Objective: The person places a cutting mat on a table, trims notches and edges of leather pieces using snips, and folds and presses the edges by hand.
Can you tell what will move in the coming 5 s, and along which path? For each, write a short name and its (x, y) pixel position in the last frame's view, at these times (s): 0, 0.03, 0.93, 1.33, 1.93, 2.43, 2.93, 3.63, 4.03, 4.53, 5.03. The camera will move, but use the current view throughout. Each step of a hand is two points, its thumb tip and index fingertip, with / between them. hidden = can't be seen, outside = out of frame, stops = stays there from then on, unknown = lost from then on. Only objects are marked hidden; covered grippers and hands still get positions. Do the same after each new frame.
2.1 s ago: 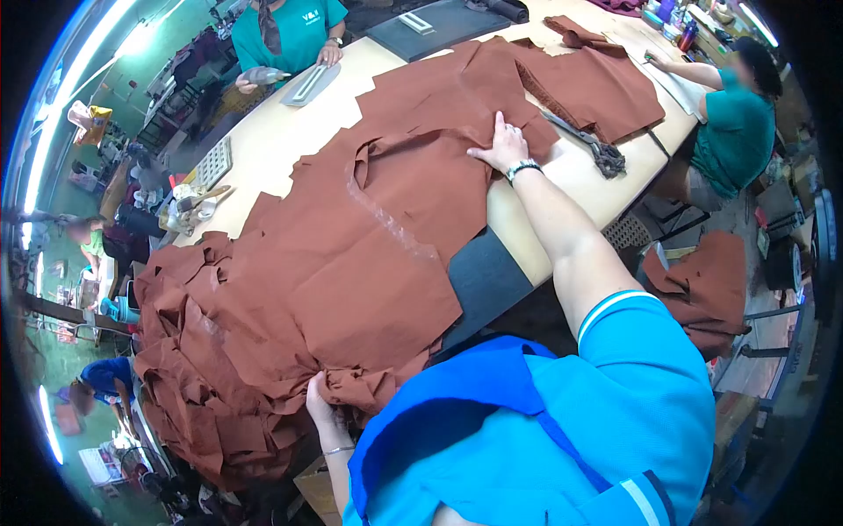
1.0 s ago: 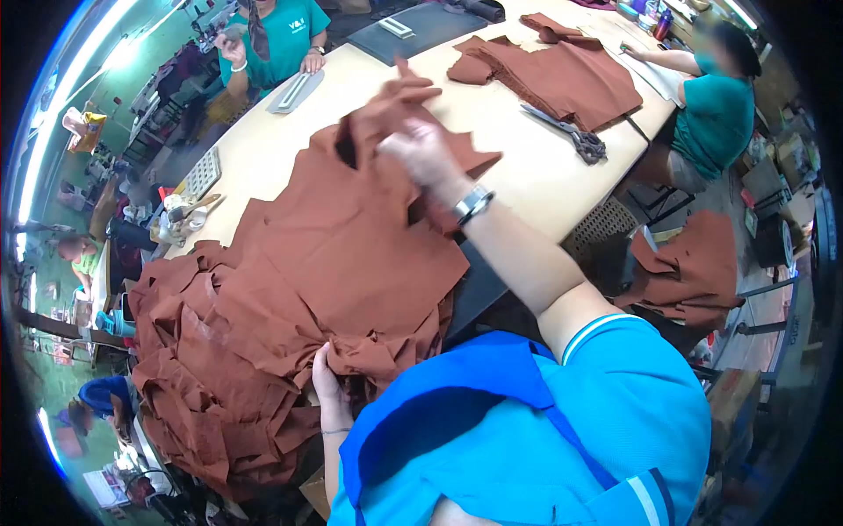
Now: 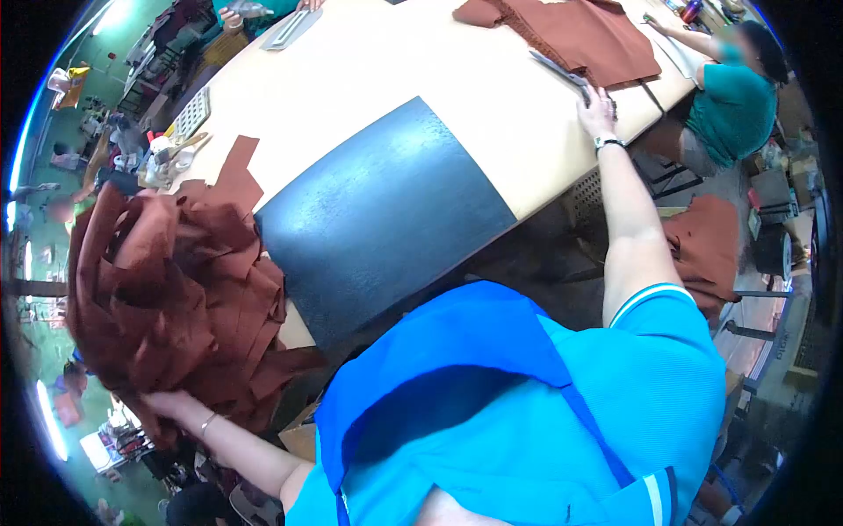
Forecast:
black cutting mat: (382, 217) (382, 217) (377, 217) (381, 225) (463, 166) (525, 126) (550, 110) (541, 88) (546, 81) stops
large metal scissors: (577, 82) (575, 82) (433, 160) (578, 115) stops
bunch of brown leather pieces: (145, 289) (149, 292) (194, 296) stops
left hand: (138, 378)/(137, 364) (143, 378)/(142, 367) (359, 332)/(301, 326) (349, 341)/(300, 317) (397, 247)/(359, 198) (432, 129)/(441, 74) (458, 79)/(457, 52) (401, 314)/(384, 294) (343, 300)/(314, 288) stops
right hand: (574, 99)/(585, 84) (579, 101)/(591, 86) (464, 175)/(464, 165) (399, 123)/(404, 101) (532, 96)/(547, 83) (604, 184)/(608, 175) (610, 164)/(623, 167) (477, 107)/(464, 86) (483, 90)/(471, 68) (481, 80)/(473, 60) (485, 81)/(477, 61)

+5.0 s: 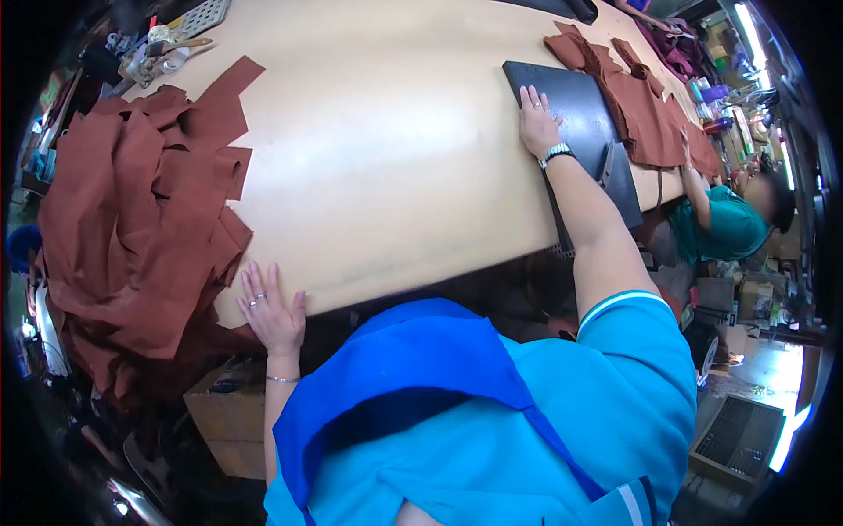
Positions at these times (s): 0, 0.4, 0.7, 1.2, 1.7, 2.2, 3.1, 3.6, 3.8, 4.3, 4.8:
black cutting mat: (577, 138) (577, 138) (577, 138) (577, 138) (577, 138) (577, 138) (582, 151) (540, 140) (543, 139) (540, 140) (469, 181)
large metal scissors: (607, 168) (607, 168) (607, 168) (607, 168) (607, 168) (617, 183) (629, 226) (621, 197) (620, 180) (615, 173) (567, 190)
left hand: (304, 291)/(271, 263) (307, 291)/(276, 264) (313, 341)/(311, 329) (291, 386)/(289, 377) (294, 362)/(294, 354) (478, 128)/(474, 113) (529, 110)/(500, 67) (471, 160)/(445, 126) (473, 171)/(453, 154) (473, 158)/(448, 123) (382, 248)/(358, 214)
right hand: (523, 112)/(524, 89) (494, 142)/(511, 116) (340, 277)/(317, 247) (291, 384)/(274, 366) (389, 233)/(388, 212) (599, 201)/(617, 195) (611, 231)/(614, 232) (614, 212)/(615, 207) (619, 198)/(622, 197) (614, 191)/(618, 192) (574, 209)/(581, 202)

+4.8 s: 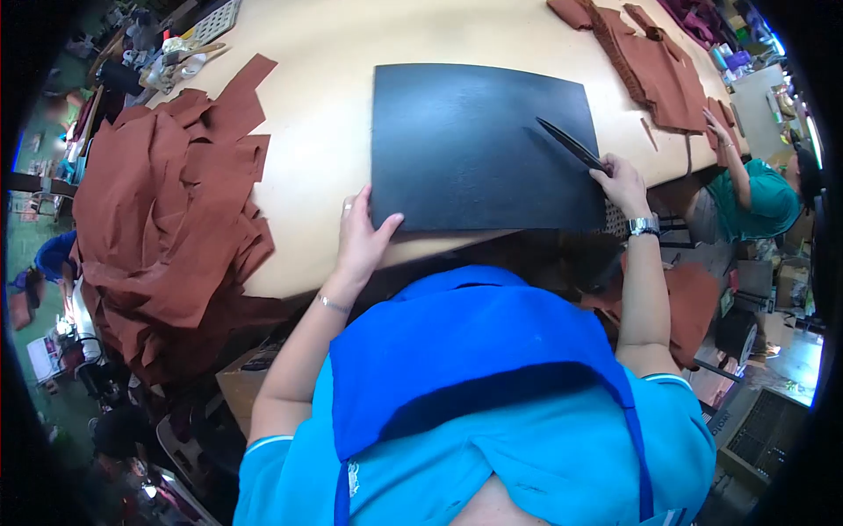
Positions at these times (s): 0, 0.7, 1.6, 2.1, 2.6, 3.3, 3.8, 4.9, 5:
black cutting mat: (482, 150) (388, 182) (375, 163) stops
large metal scissors: (582, 153) (552, 128) (567, 138) stops
bunch of brown leather pieces: (169, 217) (169, 217) (169, 217) (169, 217) (180, 250) (181, 247) (174, 237) (174, 250) (174, 250)
left hand: (394, 217)/(369, 186) (338, 296)/(281, 270) (336, 292)/(282, 268) (210, 357)/(204, 357) (216, 348)/(212, 353) (219, 319)/(198, 310) (211, 319)/(187, 315) (209, 320)/(190, 324) (214, 318)/(192, 320)
right hand: (592, 172)/(600, 165) (550, 143)/(555, 140) (522, 215)/(519, 164) (461, 178)/(456, 140) (406, 219)/(392, 193) (358, 244)/(348, 220) outside outside outside

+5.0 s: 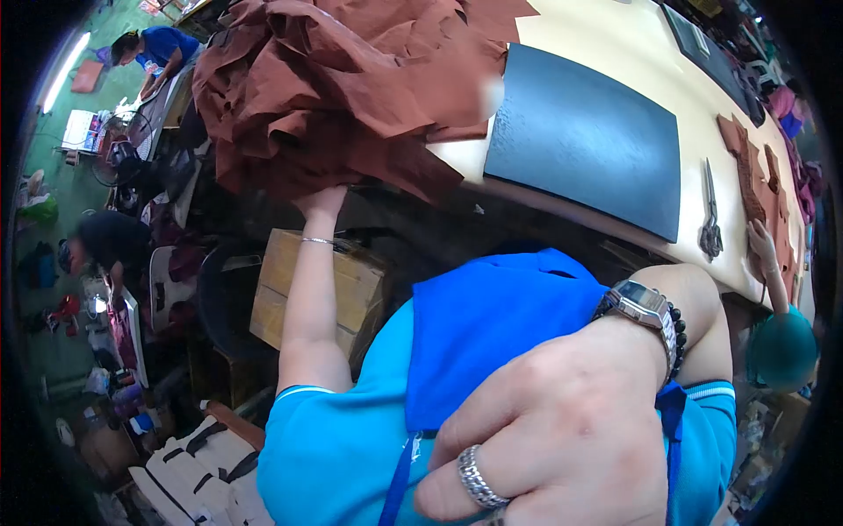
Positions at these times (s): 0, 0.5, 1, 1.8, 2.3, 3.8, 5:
small black thread snips: hidden hidden hidden (416, 224) (631, 156) (646, 157) (655, 163)
bunch of brown leather pieces: (342, 82) (341, 78) (344, 74) (357, 38) stops
left hand: (342, 164)/(315, 152) (353, 177)/(338, 162) (347, 171)/(333, 161) (420, 227)/(406, 220) (450, 382)/(442, 377) (478, 336)/(454, 319) (455, 67)/(441, 35)
right hand: (462, 504)/(437, 525) (488, 490)/(469, 512) (536, 498)/(534, 525) (430, 230)/(418, 208) (622, 158)/(611, 147) (652, 169)/(644, 152) (653, 167)/(652, 155)

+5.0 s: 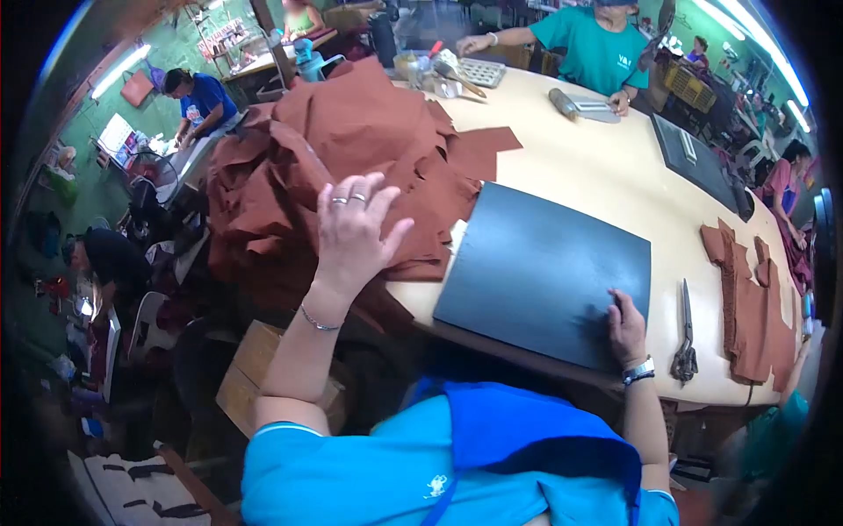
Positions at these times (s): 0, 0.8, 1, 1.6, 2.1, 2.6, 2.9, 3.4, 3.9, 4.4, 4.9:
small black thread snips: (615, 301) (623, 298) (618, 299) (634, 295) (637, 281) (687, 307) (704, 319) (606, 299) (661, 268) (755, 232) (606, 296)
brown leather panel: hidden (339, 160) (361, 139) (388, 76) (588, 226) (588, 226) (588, 226) (588, 226) (586, 225) (624, 230) (591, 268)
left hand: (404, 222)/(394, 191) (309, 136)/(287, 122) (331, 134)/(327, 122) (404, 54)/(415, 49) (516, 283)/(518, 244) (484, 266)/(478, 243) (520, 297)/(520, 276) (460, 229)/(453, 218) (494, 228)/(481, 219) (477, 124)/(466, 117) (497, 207)/(482, 181)
right hand: (612, 305)/(613, 292) (617, 297)/(617, 294) (612, 301)/(614, 298) (627, 294)/(623, 291) (616, 276)/(646, 255) (677, 307)/(690, 306) (694, 318)/(706, 313) (601, 297)/(606, 291) (646, 263)/(659, 261) (744, 214)/(749, 217) (596, 300)/(607, 284)

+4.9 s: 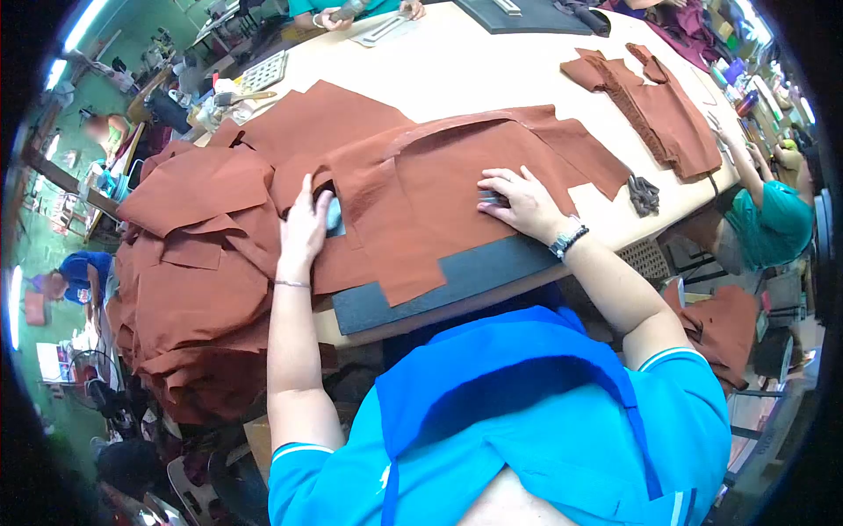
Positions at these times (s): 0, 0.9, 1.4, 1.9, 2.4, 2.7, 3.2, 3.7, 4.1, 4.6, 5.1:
small black thread snips: (491, 199) (459, 131) (492, 166) (476, 225) (458, 285) (469, 278) (451, 263) (451, 262) (460, 261) (492, 128) (559, 158)
brown leather panel: (448, 191) (450, 214) (412, 214) (436, 205) (429, 202) (417, 214) (418, 210) (418, 205) (433, 183) (413, 186) (411, 198)
left hand: (328, 194)/(304, 179) (352, 226)/(341, 231) (358, 256)/(358, 236) (417, 251)/(473, 269) (412, 262)/(410, 240) (389, 268)/(382, 243) (390, 267)/(380, 241) (390, 267)/(380, 244) (388, 268)/(369, 241) (339, 275)/(326, 250) (279, 278)/(255, 257)
right hand: (483, 210)/(485, 187) (457, 131)/(453, 125) (467, 169)/(468, 149) (443, 261)/(445, 251) (443, 301)/(451, 287) (454, 253)/(445, 273) (444, 240)/(431, 267) (442, 242)/(437, 269) (448, 242)/(443, 269) (490, 134)/(489, 120) (553, 176)/(548, 159)

